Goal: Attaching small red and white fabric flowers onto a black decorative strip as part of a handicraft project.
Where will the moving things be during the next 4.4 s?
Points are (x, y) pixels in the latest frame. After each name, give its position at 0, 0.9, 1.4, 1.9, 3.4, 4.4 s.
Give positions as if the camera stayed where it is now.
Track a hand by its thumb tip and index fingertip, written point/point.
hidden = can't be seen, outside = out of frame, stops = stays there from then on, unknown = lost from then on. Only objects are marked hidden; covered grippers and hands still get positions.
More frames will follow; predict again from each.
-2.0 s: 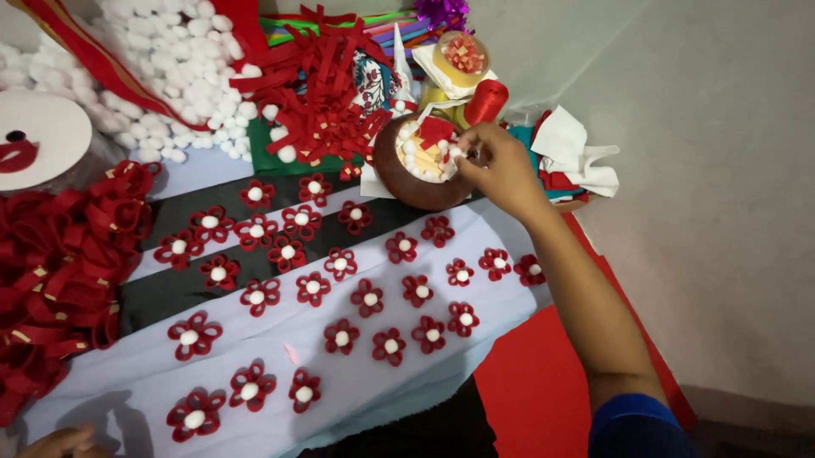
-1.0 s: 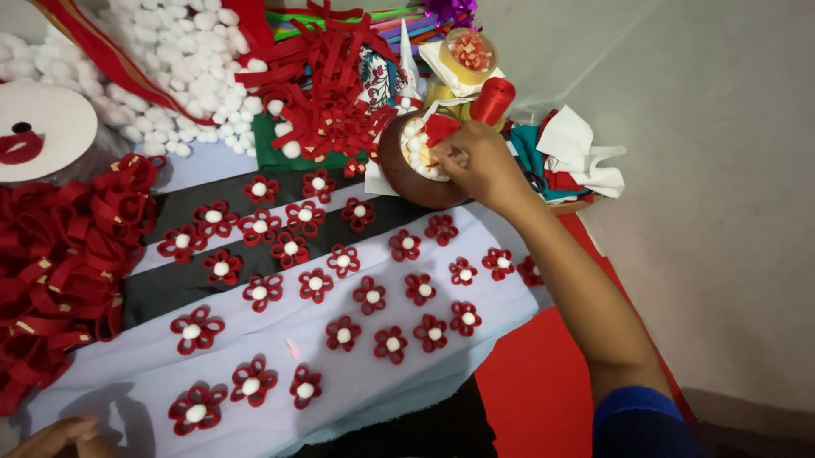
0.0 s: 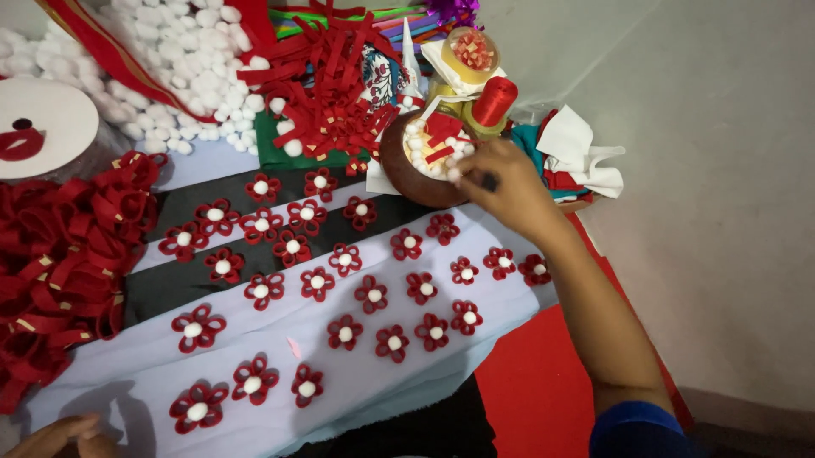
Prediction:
small white pom-pom: (453, 174) (446, 226) stops
left hand: outside/(104, 410) (101, 418)/(109, 417) outside/(100, 409) (78, 419)/(83, 414) (85, 434)/(93, 420) (80, 444)/(86, 428)
right hand: (453, 180)/(451, 172) (453, 232)/(449, 222) (469, 224)/(462, 217) (567, 276)/(560, 278) (475, 258)/(451, 245) (525, 309)/(507, 305)

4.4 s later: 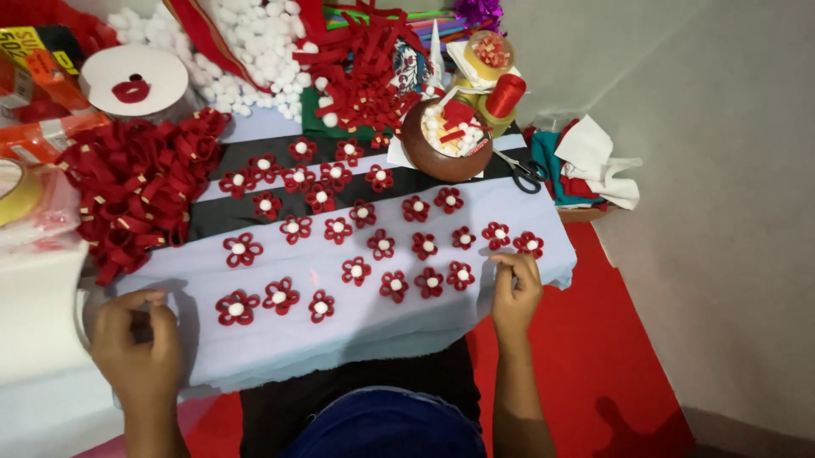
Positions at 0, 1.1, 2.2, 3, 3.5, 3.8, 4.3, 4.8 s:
right hand: (508, 263)/(492, 257) (404, 99)/(395, 101) (396, 82)/(397, 79) (386, 87)/(367, 81) (387, 94)/(380, 89) (384, 101)/(381, 101) (400, 87)/(392, 75) (404, 77)/(397, 74)

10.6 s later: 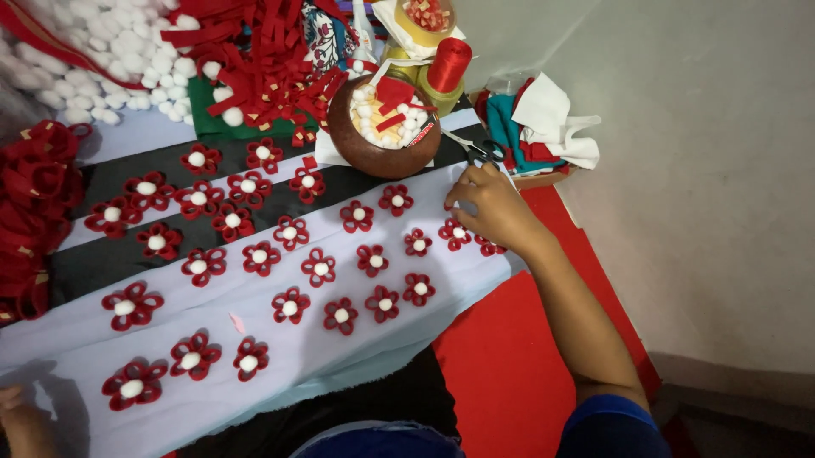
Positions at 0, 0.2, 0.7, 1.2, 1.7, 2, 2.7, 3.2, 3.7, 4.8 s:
right hand: (455, 211)/(450, 204) (454, 208)/(450, 202) (456, 190)/(458, 191) (445, 196)/(444, 192) (304, 120)/(312, 131) (298, 136)/(290, 151) (316, 149)/(311, 151) (302, 128)/(302, 135) (287, 102)/(293, 113) (291, 160)/(303, 166)

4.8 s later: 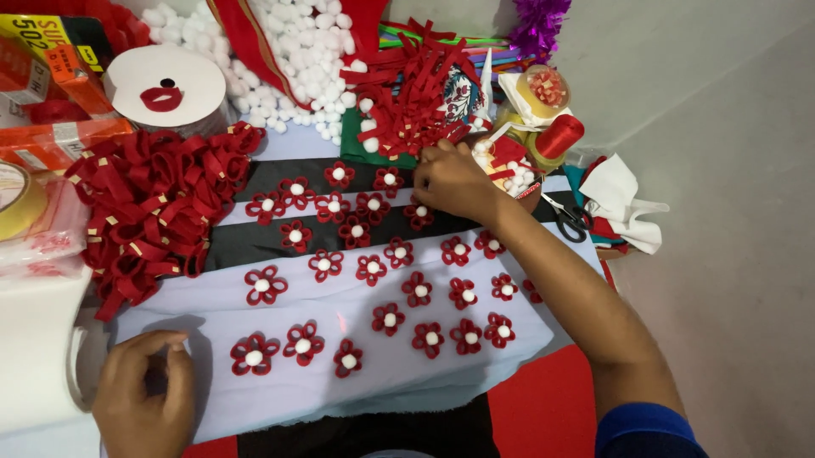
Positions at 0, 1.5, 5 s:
left hand: (168, 344)/(179, 337) (170, 347)/(178, 335) (145, 360)/(153, 336)
right hand: (417, 190)/(425, 196) (422, 157)/(422, 161) (577, 230)/(581, 238)

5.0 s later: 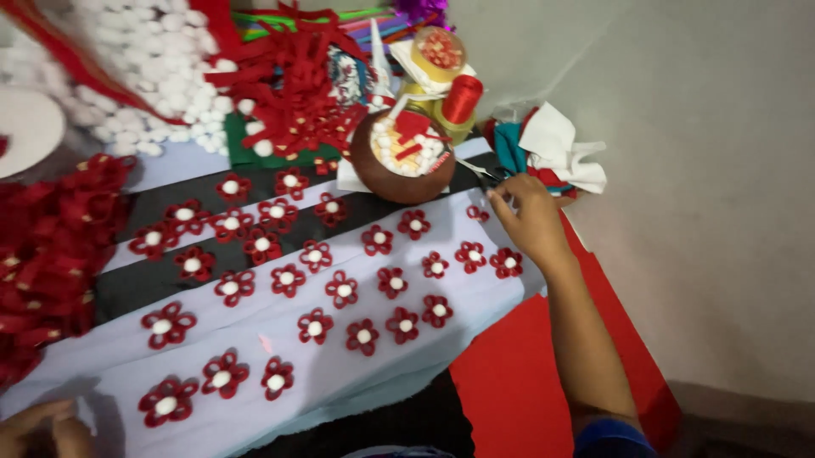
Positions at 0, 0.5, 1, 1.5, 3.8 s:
left hand: (74, 427)/(79, 399) (61, 416)/(64, 403) stops
right hand: (488, 195)/(495, 202) (326, 141)/(319, 146) (323, 141)/(312, 133) (301, 135)/(304, 136) (475, 225)/(471, 219)

